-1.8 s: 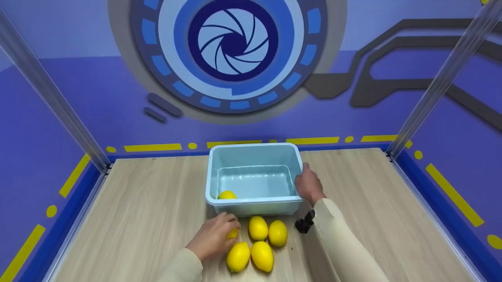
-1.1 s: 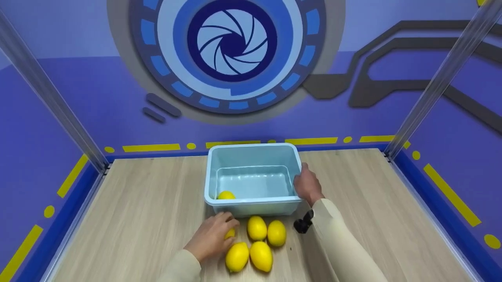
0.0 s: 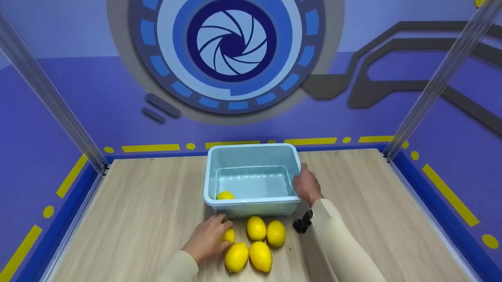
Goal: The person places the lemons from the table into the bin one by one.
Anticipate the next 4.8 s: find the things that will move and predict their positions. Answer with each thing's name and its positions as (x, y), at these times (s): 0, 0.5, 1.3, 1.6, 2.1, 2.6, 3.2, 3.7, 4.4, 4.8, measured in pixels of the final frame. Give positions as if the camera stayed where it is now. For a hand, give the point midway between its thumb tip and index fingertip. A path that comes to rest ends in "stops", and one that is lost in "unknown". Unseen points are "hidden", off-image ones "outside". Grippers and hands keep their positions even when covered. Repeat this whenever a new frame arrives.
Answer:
yellow lemon: (227, 236) (226, 236) (226, 237) (226, 237) (226, 236) (226, 235) (228, 231) (231, 230) (233, 228) (233, 226)
left hand: (235, 237) (235, 237) (235, 238) (235, 238) (236, 237) (235, 235) (237, 231) (242, 230) (244, 228) (245, 227)

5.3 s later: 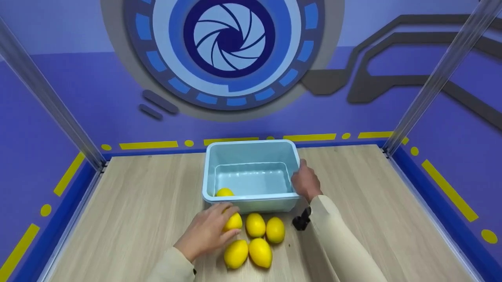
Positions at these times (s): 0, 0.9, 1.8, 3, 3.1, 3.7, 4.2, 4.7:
yellow lemon: (232, 222) (231, 217) (231, 211) (230, 202) (230, 201) (230, 196) (229, 192) (229, 189)
left hand: (243, 222) (244, 218) (244, 213) (243, 204) (242, 203) (243, 200) stops

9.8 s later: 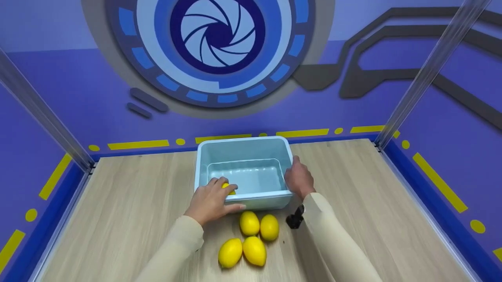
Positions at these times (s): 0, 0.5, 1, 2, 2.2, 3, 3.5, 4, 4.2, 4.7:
left hand: (244, 200) (244, 201) (242, 201) (242, 199) (242, 200) (243, 203) (244, 205) (247, 207) (249, 208) (255, 212)

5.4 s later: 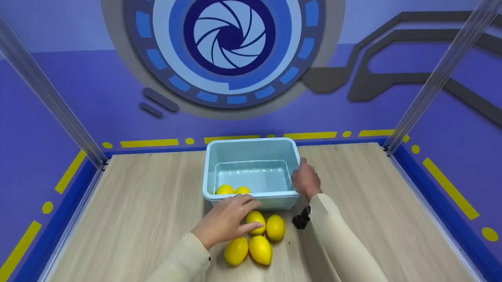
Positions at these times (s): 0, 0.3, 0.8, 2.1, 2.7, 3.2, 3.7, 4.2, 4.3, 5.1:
left hand: (265, 217) (269, 218) (270, 219) (277, 223) (279, 224) (280, 224) (280, 225) (282, 227) stops

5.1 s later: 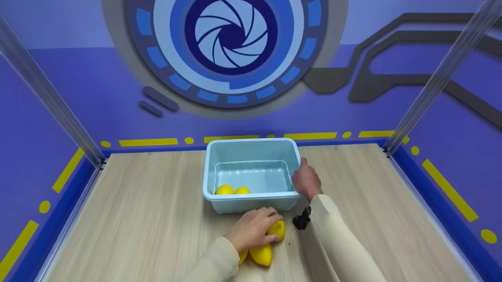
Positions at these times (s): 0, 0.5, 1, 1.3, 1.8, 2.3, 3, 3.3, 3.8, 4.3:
yellow lemon: (256, 223) (256, 223) (256, 223) (256, 223) (252, 220) (245, 224) stops

